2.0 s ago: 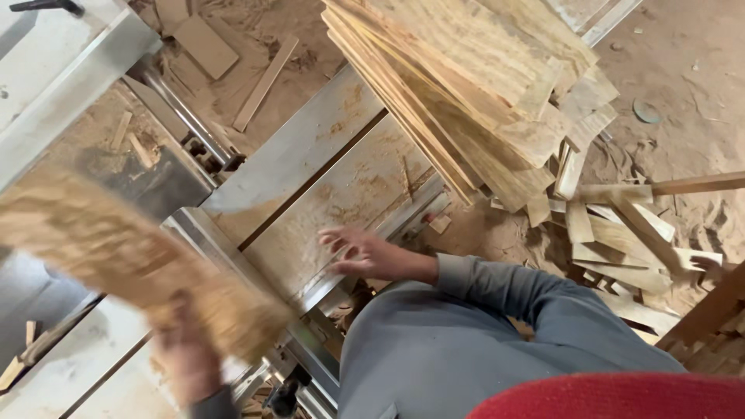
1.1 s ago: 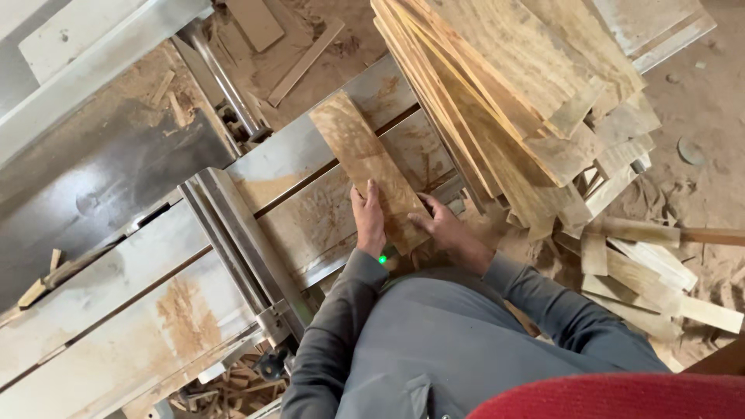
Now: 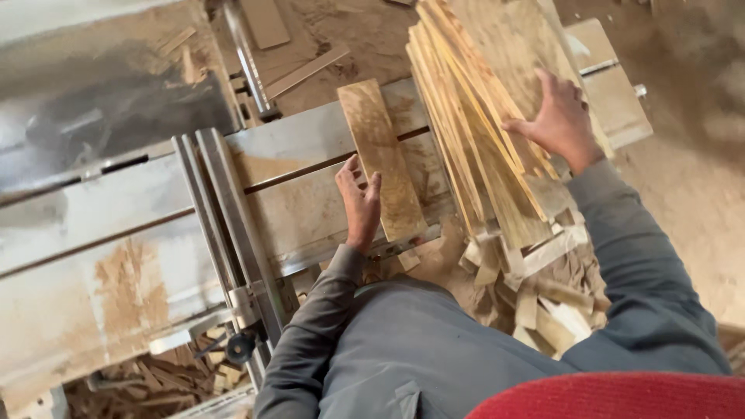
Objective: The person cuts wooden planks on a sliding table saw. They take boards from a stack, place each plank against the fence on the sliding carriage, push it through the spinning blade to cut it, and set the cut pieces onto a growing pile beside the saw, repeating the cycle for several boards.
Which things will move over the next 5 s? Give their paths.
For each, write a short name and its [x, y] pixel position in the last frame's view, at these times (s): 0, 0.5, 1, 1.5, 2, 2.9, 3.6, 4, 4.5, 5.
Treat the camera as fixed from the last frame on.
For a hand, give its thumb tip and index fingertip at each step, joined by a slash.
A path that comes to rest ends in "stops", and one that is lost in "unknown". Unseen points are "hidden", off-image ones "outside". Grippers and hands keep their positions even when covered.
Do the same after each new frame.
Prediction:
bundle of grainy yellow planks: [506, 76] [420, 101] [23, 212] outside [159, 256] [120, 292] [138, 261] [132, 271] [157, 274] [165, 279]
metal flip stop with black knob: [215, 320] [215, 320] [204, 328] [193, 335] [231, 324] [197, 352] stops
left hand: [379, 176]/[357, 157] [403, 169]/[378, 134] [186, 229]/[136, 204] [59, 318]/[22, 295] [207, 229]/[192, 213] [227, 316]/[212, 284] [251, 327]/[213, 311] [242, 342]/[217, 328] [235, 326]/[209, 306] [235, 318]/[206, 302]
right hand: [505, 129]/[542, 68] [476, 142]/[473, 110] [240, 251]/[225, 191] [228, 317]/[200, 300] [297, 303]/[277, 288] [183, 159]/[179, 149] [208, 156]/[198, 140] [228, 157]/[219, 134] [212, 145]/[202, 132] [202, 147]/[193, 138]

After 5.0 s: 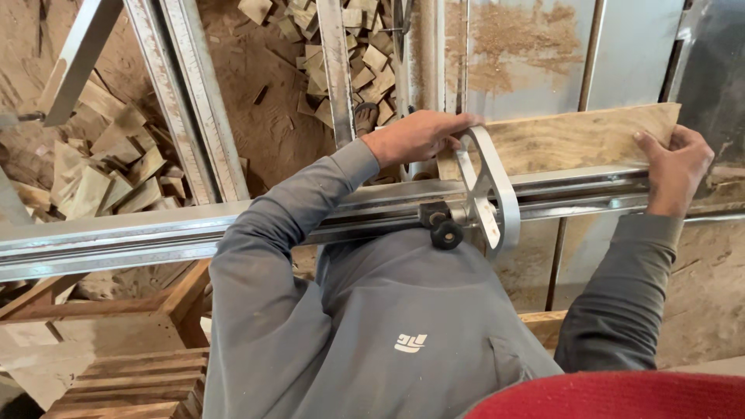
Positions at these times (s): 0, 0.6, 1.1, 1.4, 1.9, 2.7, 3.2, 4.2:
bundle of grainy yellow planks: [565, 140] [546, 143] [534, 143] [526, 134] [527, 123] [522, 114] [526, 102] [530, 108]
sliding saw carriage with fence: [559, 194] [559, 194] [559, 194] [559, 194] [575, 187] [582, 191] [595, 190] [563, 176]
left hand: [446, 141]/[481, 120] [452, 120]/[475, 104] [474, 140]/[505, 108] [500, 124]/[492, 107] [506, 116]/[487, 102] [515, 101]/[497, 92] [519, 91]/[503, 78] [528, 99]/[512, 87]
right hand: [639, 139]/[653, 129] [626, 138]/[653, 129] [636, 145]/[639, 136] [559, 168]/[555, 173] [492, 165]/[498, 172] [499, 161]/[505, 169] [500, 158]/[507, 165] [585, 141]/[604, 145]

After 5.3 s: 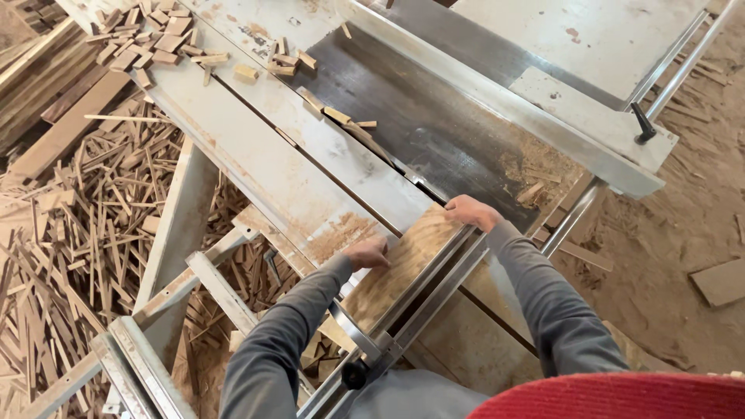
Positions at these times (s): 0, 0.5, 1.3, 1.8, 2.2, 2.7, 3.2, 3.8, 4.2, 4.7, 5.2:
bundle of grainy yellow planks: [402, 268] [451, 189] [421, 244] [430, 260] [433, 269] [433, 271] [428, 268] [418, 261] [410, 260] [405, 261] [400, 258]
left hand: [394, 267]/[389, 252] [431, 203]/[429, 192] [372, 276]/[386, 252] [378, 301]/[385, 275] [380, 310]/[381, 286] [406, 299]/[390, 282] [401, 298]/[389, 281] [392, 291]/[375, 276] [388, 286]/[372, 272] [386, 278]/[371, 266] [380, 281]/[369, 264]
right hand: [441, 216]/[444, 216] [492, 129]/[512, 110] [441, 219]/[453, 193] [474, 216]/[481, 200] [477, 224]/[482, 209] [479, 227]/[487, 213] [429, 289]/[430, 282] [391, 314]/[396, 312] [390, 312]/[394, 309] [388, 311]/[394, 309] [402, 349]/[401, 333]

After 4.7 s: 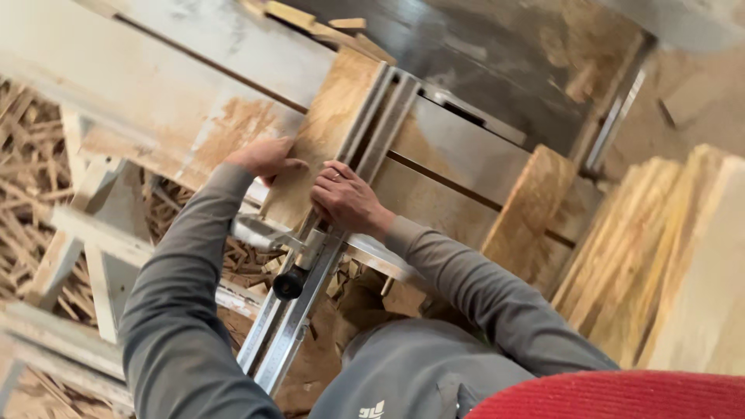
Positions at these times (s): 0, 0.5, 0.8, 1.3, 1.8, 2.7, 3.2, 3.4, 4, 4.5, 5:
bundle of grainy yellow planks: [322, 140] [318, 138] [311, 136] [310, 107] [508, 214] [547, 223] stops
bundle of pale planks: [704, 268] [704, 268] [704, 268] [704, 268] [704, 268] [706, 274] [333, 109] [125, 113] [347, 140] [336, 139] [354, 136]
metal flip stop with black knob: [265, 235] [265, 235] [265, 235] [265, 235] [265, 235] [265, 235] [265, 235] [264, 214] [292, 247] [277, 249] [277, 249]
left hand: [306, 166]/[287, 156] [303, 170]/[284, 155] [305, 167]/[290, 145] [311, 128]/[300, 117] [508, 221]/[501, 203] [531, 240]/[527, 203] [339, 98]/[269, 21] [119, 93]/[90, 34] [340, 157]/[332, 117] [307, 170]/[312, 140] [323, 244]/[305, 199]
right hand: [313, 204]/[318, 199] [339, 237]/[332, 222] [490, 269]/[502, 259] [486, 271]/[514, 262] [511, 279]/[530, 270] [656, 312]/[718, 293] [358, 202]/[406, 100] [247, 226]/[250, 167] [350, 290]/[336, 281] [358, 210]/[346, 191] [406, 61]/[408, 54]

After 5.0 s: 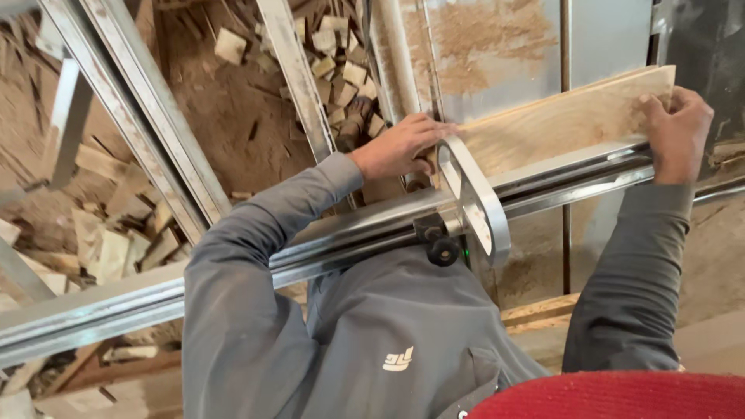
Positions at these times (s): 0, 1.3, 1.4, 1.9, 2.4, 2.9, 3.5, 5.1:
bundle of pale planks: [559, 126] [545, 129] [541, 127] [528, 119] [520, 109] [515, 102] [524, 89] [536, 111]
sliding saw carriage with fence: [553, 186] [553, 186] [553, 186] [566, 175] [573, 172] [574, 170] [572, 166] [559, 175]
left hand: [426, 173]/[460, 128] [420, 168]/[451, 137] [415, 152]/[452, 131] [509, 111]/[504, 92] [494, 106]/[490, 85] [495, 95]/[493, 74] [507, 84]/[505, 65] [512, 110]/[507, 92]
right hand: [646, 102]/[652, 96] [629, 108]/[645, 99] [631, 105]/[652, 95] [481, 170]/[486, 169] [482, 165]/[484, 169] [481, 163]/[482, 164] [479, 156]/[486, 154] [621, 80]/[627, 67]

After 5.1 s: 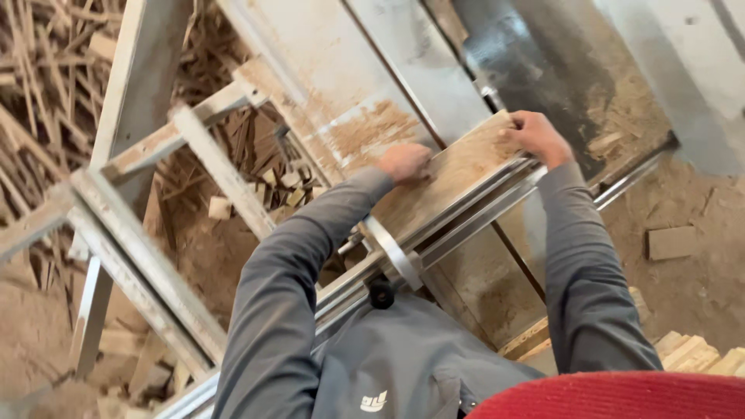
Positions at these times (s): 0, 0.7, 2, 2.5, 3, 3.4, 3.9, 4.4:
bundle of pale planks: [448, 175] [596, 86] [454, 183] [444, 192] [444, 180] [445, 176] [437, 173] [426, 169]
sliding saw carriage with fence: [471, 215] [471, 215] [471, 215] [471, 215] [471, 215] [479, 206] [478, 205] [481, 200]
left hand: [431, 180]/[423, 169] [538, 102]/[526, 68] [394, 214]/[401, 185] [398, 213]/[384, 195] [433, 179]/[424, 166] [432, 177]/[419, 164] [423, 175]/[410, 161] [419, 163]/[405, 150]
right hand: [497, 132]/[498, 122] [628, 81]/[656, 53] unknown

